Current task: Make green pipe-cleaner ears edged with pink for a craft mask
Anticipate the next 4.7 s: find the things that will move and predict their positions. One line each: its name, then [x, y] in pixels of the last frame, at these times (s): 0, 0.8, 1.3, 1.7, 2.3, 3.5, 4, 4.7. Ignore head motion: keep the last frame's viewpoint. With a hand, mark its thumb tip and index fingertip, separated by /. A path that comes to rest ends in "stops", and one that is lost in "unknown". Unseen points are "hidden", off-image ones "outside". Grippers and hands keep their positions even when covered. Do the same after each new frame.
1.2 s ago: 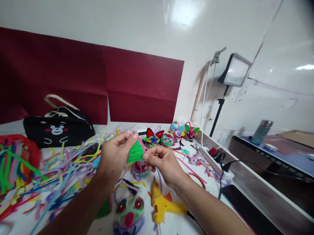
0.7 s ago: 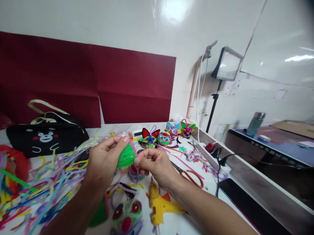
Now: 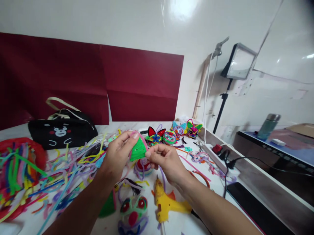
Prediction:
green pipe-cleaner ear with pink edging: [138, 149] [146, 137] [145, 137] [147, 138] [147, 151] [147, 148] [141, 144] [144, 146]
left hand: [140, 136]/[139, 141] [149, 145]/[146, 152] [149, 144]/[145, 150] [150, 144]/[148, 146] [145, 144]/[145, 137] [141, 140]/[144, 136] [133, 134]/[136, 132] [137, 136]/[139, 134]
right hand: [145, 153]/[148, 156] [151, 146]/[154, 149] [154, 144]/[152, 146] [154, 144]/[155, 151] [154, 151]/[155, 155] [171, 134]/[167, 132] [173, 161]/[169, 164] [176, 210]/[167, 193]

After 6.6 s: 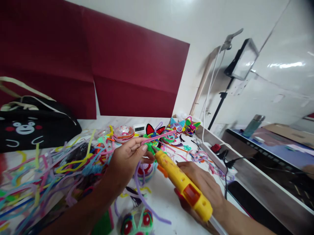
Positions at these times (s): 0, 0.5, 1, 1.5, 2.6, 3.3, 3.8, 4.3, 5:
green pipe-cleaner ear with pink edging: [152, 146] [151, 146] [150, 147] [151, 148] [150, 148] [148, 146] [146, 143] [143, 141] [145, 144]
left hand: [150, 145]/[149, 143] [150, 147]/[150, 143] [150, 147]/[148, 147] [150, 147]/[148, 148] [148, 146]/[145, 147] [143, 142]/[140, 143] [138, 140]/[136, 140] [135, 137]/[132, 137] [138, 140]/[135, 140]

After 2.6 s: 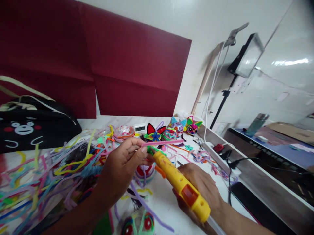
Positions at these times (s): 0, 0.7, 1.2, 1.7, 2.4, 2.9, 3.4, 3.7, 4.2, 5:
green pipe-cleaner ear with pink edging: [151, 149] [149, 147] [146, 145] [144, 143] [146, 145] [147, 146] [149, 150] [151, 152] [151, 151] [148, 148]
yellow hot glue gun: hidden [182, 182] [183, 182] [184, 180] hidden hidden [185, 187] [184, 190] [185, 191] [186, 189]
left hand: [149, 147]/[146, 148] [144, 143]/[141, 144] [138, 141]/[136, 142] [135, 138]/[132, 139] [138, 141]/[135, 142] [140, 141]/[136, 142] [146, 147]/[143, 148] [149, 150]/[146, 149] [149, 150]/[146, 150] [141, 144]/[139, 145]

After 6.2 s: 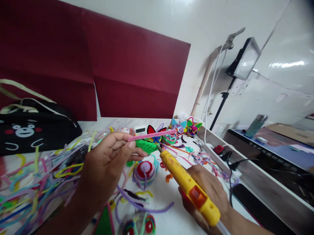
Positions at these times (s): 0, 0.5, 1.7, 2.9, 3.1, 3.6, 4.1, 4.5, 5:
green pipe-cleaner ear with pink edging: [146, 146] [150, 149] [154, 155] [152, 152] [151, 152] [149, 148] [147, 146] [147, 146] [145, 145]
yellow hot glue gun: [189, 186] [189, 188] [189, 194] [189, 192] [189, 192] [189, 190] [189, 184] [189, 182] [181, 183]
left hand: [137, 141]/[135, 142] [143, 146]/[140, 146] [152, 154]/[150, 154] [147, 150]/[144, 150] [146, 149]/[143, 150] [141, 145]/[139, 145] [136, 144]/[134, 143] [134, 140]/[134, 141] [136, 140]/[132, 140]
right hand: [186, 185]/[185, 191] [186, 186]/[184, 190] [185, 192]/[182, 195] [185, 189]/[185, 194] [187, 189]/[186, 194] [186, 188]/[187, 191] [188, 187]/[187, 188] [187, 188]/[188, 189] [184, 196]/[184, 185]

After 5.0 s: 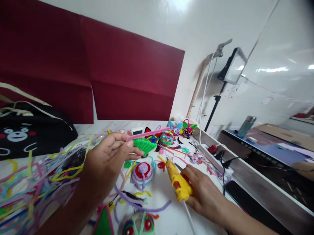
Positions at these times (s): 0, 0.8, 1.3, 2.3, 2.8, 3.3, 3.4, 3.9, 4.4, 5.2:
green pipe-cleaner ear with pink edging: [144, 146] [153, 156] [153, 155] [152, 154] [151, 154] [151, 154] [151, 154] stops
yellow hot glue gun: [178, 181] [177, 200] stops
left hand: [135, 141]/[132, 141] [145, 151]/[143, 150] [146, 149]/[142, 148] [145, 147]/[142, 147] [143, 146]/[140, 147] [145, 147]/[142, 147] stops
right hand: [181, 194]/[181, 184] [171, 150]/[164, 149] [169, 153]/[164, 153] [166, 156]/[163, 156] [165, 158]/[162, 157] [164, 158]/[163, 161] [164, 157]/[164, 162] [164, 160]/[164, 163] stops

